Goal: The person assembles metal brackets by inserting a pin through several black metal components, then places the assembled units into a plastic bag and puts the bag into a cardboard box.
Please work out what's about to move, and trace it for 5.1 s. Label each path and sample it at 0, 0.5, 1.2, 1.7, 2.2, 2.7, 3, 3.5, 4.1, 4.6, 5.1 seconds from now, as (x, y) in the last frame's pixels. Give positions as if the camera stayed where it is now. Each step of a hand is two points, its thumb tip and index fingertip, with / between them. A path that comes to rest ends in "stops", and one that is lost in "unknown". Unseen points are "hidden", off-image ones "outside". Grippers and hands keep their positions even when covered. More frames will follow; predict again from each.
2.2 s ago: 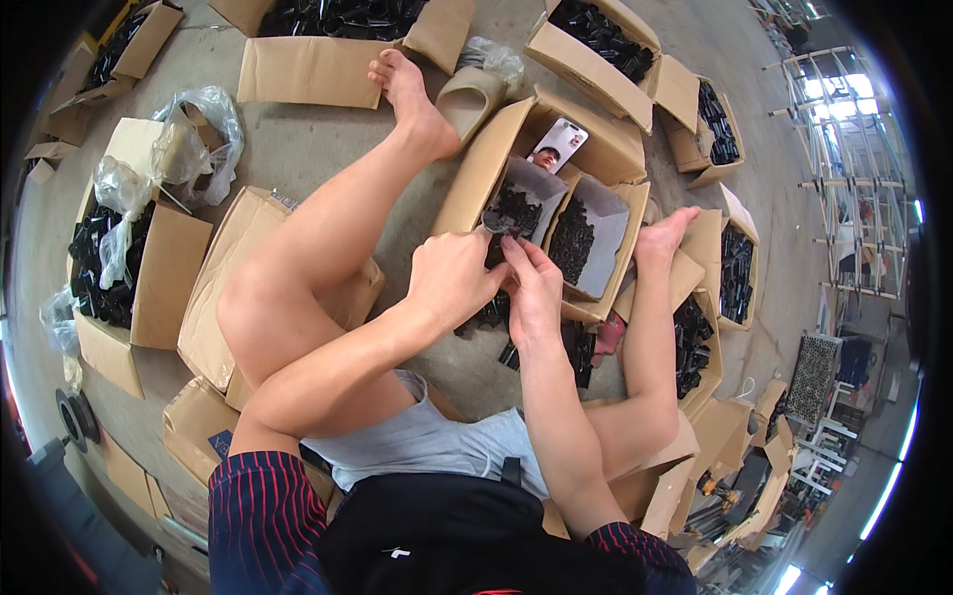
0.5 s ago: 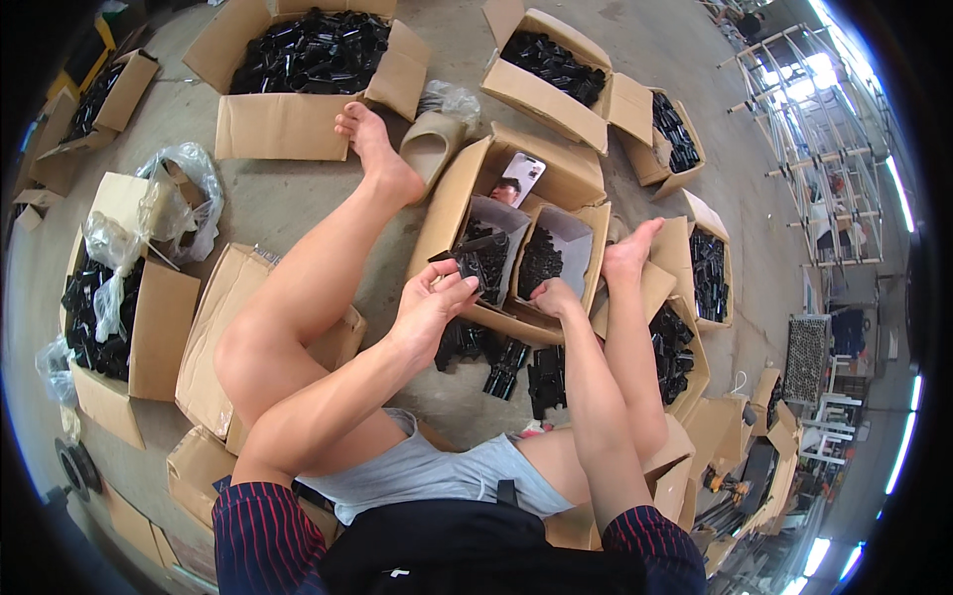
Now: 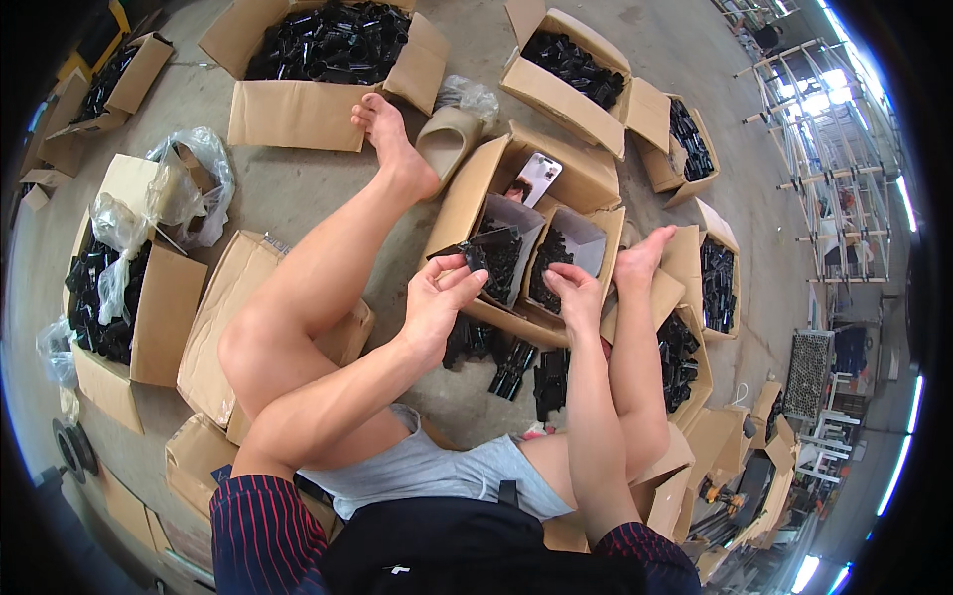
black metal T-shaped pipe bracket: (463, 254) (480, 250) (483, 250) (479, 250) (480, 250) (481, 248) (483, 250) (488, 251) (504, 271) (491, 285) (501, 299)
left hand: (487, 275)/(472, 260) (488, 278)/(475, 260) (491, 283)/(476, 264) (487, 281)/(471, 263) (488, 280)/(471, 262) (490, 280)/(474, 261) (490, 282)/(476, 262) (495, 285)/(480, 265) (499, 299)/(487, 278) (488, 318)/(478, 294) (498, 330)/(491, 307)
right hand: (549, 277)/(551, 269) (498, 260)/(529, 255) (503, 264)/(533, 264) (497, 260)/(500, 259) (498, 263)/(498, 259) (495, 262)/(499, 260) (499, 264)/(506, 264) (502, 266)/(506, 261) (511, 285)/(514, 279) (500, 302)/(502, 302) (508, 319)/(511, 313)

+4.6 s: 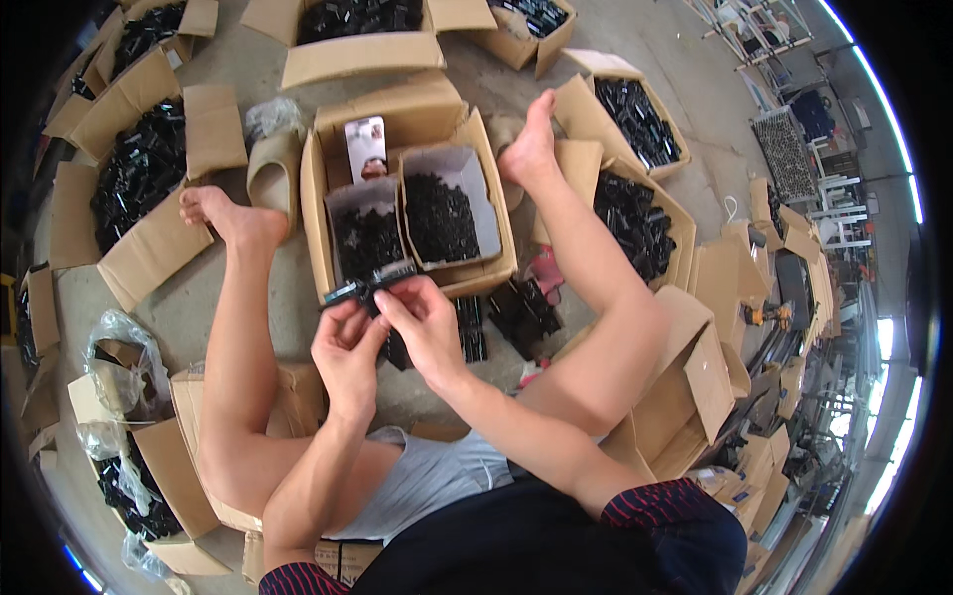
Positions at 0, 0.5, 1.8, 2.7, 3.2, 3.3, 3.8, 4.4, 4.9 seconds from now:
black metal T-shaped pipe bracket: (368, 286) (387, 291) (360, 296) (366, 293) (385, 303) (382, 303) (387, 301) (203, 304) (222, 288)
black metal bracket half-shell: hidden hidden hidden (500, 322) (440, 341) (436, 336) (427, 332) hidden hidden
left hand: (385, 317)/(363, 302) (402, 322)/(383, 305) (370, 306)/(371, 285) (369, 301)/(384, 277) (380, 310)/(397, 282) (378, 310)/(396, 282) (386, 311)/(389, 279) (237, 306)/(198, 276) (245, 300)/(206, 271)
right hand: (384, 298)/(390, 293) (406, 305)/(408, 296) (438, 353)/(452, 327) (503, 340)/(495, 334) (460, 344)/(440, 317) (460, 343)/(437, 315) (450, 350)/(424, 312) (423, 224)/(419, 211) (399, 208)/(402, 207)

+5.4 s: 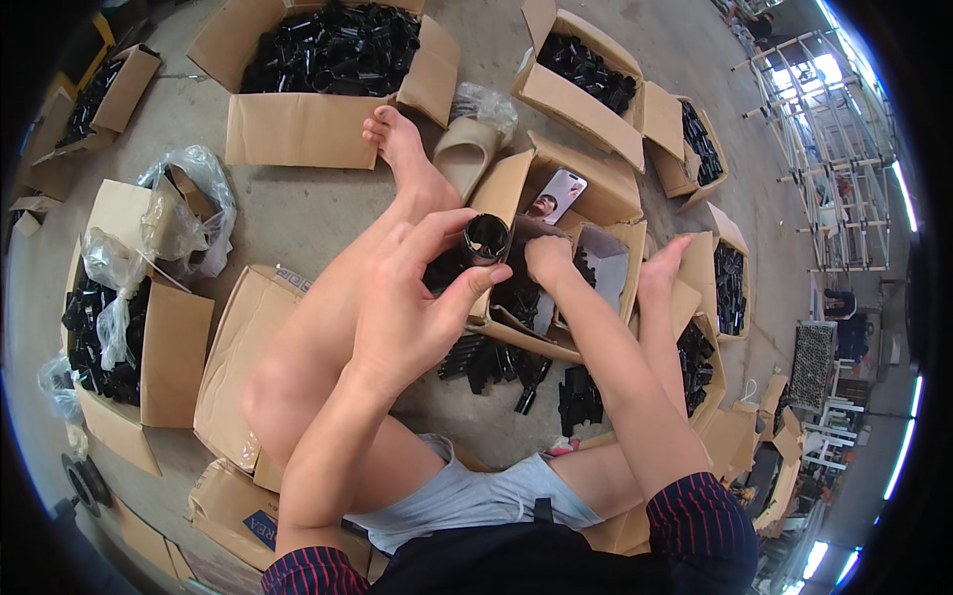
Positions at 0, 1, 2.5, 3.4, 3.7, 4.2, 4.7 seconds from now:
black metal T-shaped pipe bracket: (475, 245) (479, 245) (519, 306) (524, 319) (522, 321) (530, 327) (513, 349)
left hand: (494, 272)/(471, 224) (500, 271)/(476, 225) (529, 306)/(527, 299) (535, 329)/(534, 314) (534, 330)/(530, 317) (534, 338)/(516, 319) (509, 328)/(519, 339)
right hand: (535, 256)/(535, 257) (534, 257)/(534, 257) (559, 334)/(569, 319) (543, 340)/(545, 335) (539, 343)/(541, 336) (524, 344)/(528, 331) (524, 339)/(523, 328)

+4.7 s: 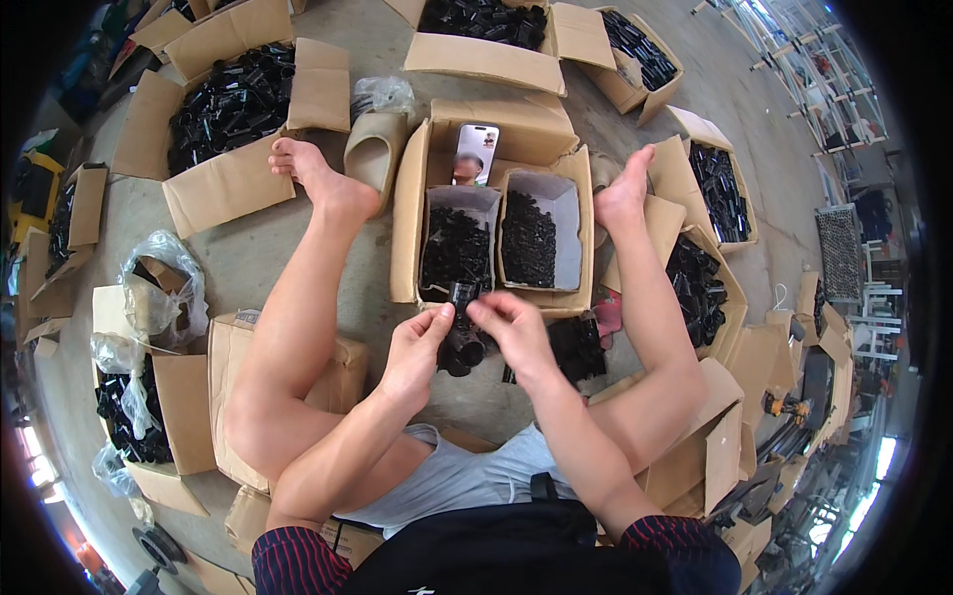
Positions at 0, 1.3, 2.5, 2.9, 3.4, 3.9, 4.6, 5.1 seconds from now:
black metal T-shaped pipe bracket: (462, 324) (463, 289) (465, 299) stops
left hand: (445, 306)/(464, 313) (454, 299)/(451, 296) (465, 312)/(454, 305) (471, 313)/(459, 305) (468, 312)/(456, 305) stops
right hand: (471, 311)/(473, 300) (494, 290)/(498, 279) (479, 318)/(481, 310) stops

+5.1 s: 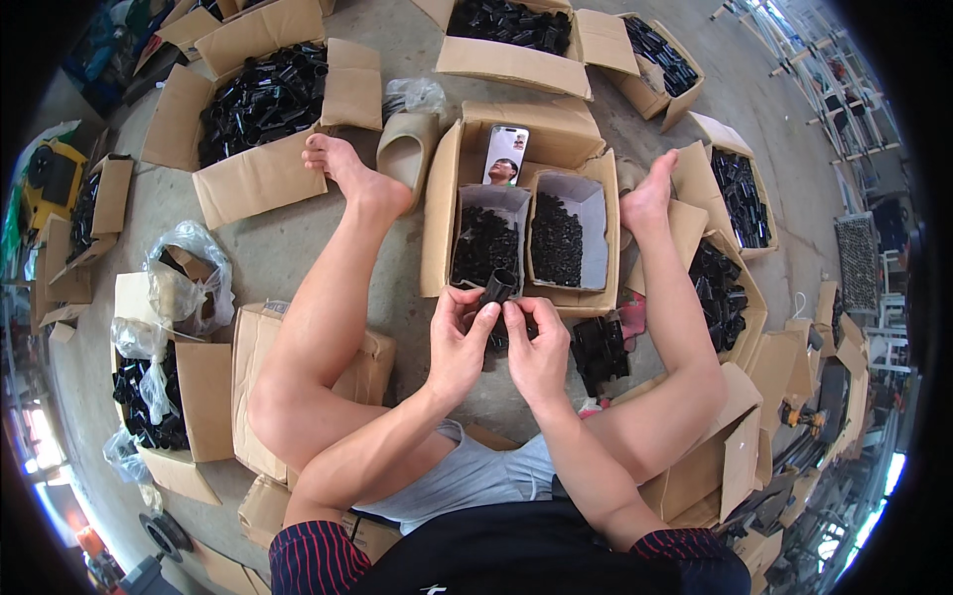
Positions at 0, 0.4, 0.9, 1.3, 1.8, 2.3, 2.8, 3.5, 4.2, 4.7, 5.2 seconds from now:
black metal T-shaped pipe bracket: (496, 292) (498, 291) (493, 292) (496, 294) (520, 316) (517, 410) (538, 422) (537, 373) (380, 230) (392, 232) (413, 234)
left hand: (494, 305)/(480, 300) (496, 305)/(482, 298) (495, 305)/(481, 300) (495, 308)/(482, 302) (515, 326)/(504, 322) (497, 381)/(496, 380) (528, 450)/(531, 416) (534, 415)/(533, 392) (363, 282)/(348, 245) (370, 289)/(357, 253) (396, 290)/(383, 258)
right hand: (507, 309)/(514, 307) (508, 308)/(517, 298) (508, 311)/(513, 308) (509, 314)/(516, 308) (529, 337)/(533, 333) (527, 414)/(534, 394) (561, 423)/(568, 391) (563, 376)/(564, 357) (537, 242)/(531, 239) (515, 214)/(520, 209) (516, 230)/(511, 218)

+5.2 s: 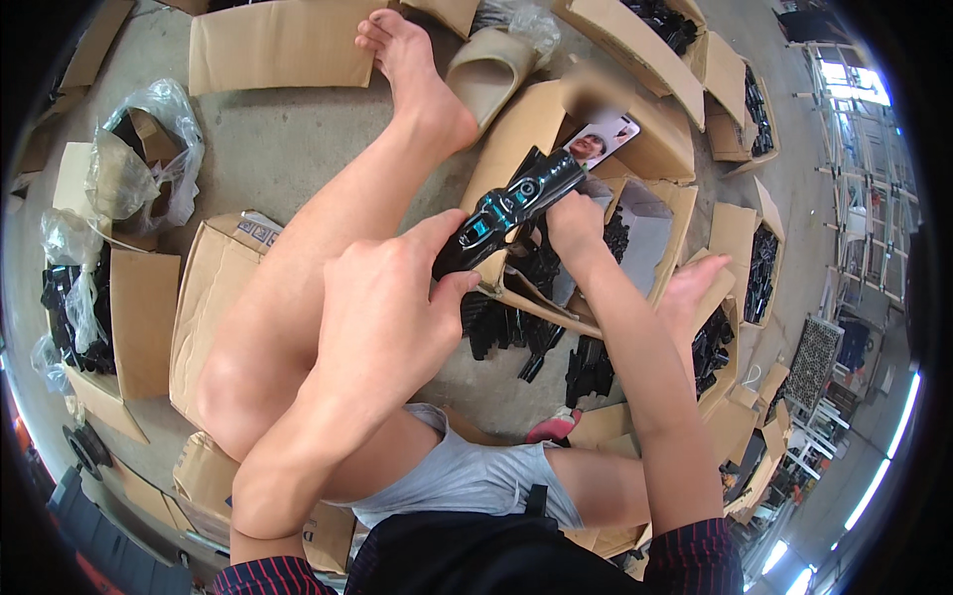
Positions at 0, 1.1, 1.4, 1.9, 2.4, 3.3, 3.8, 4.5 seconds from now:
black metal T-shaped pipe bracket: (509, 210) (561, 257) (570, 251) (550, 232) (525, 193) (549, 203) (552, 214) (550, 217)
left hand: (459, 279)/(450, 223) (502, 298)/(520, 250) (500, 298)/(517, 256) (521, 263)/(507, 228) (498, 227)/(487, 205) (526, 264)/(508, 221) (531, 268)/(515, 228) (528, 274)/(514, 232)
right hand: (561, 211)/(560, 196) (545, 287)/(546, 275) (548, 287)/(547, 275) (654, 245)/(651, 235) (608, 226)/(613, 220) (552, 245)/(550, 228) (553, 259)/(554, 243) (552, 249)/(544, 245)

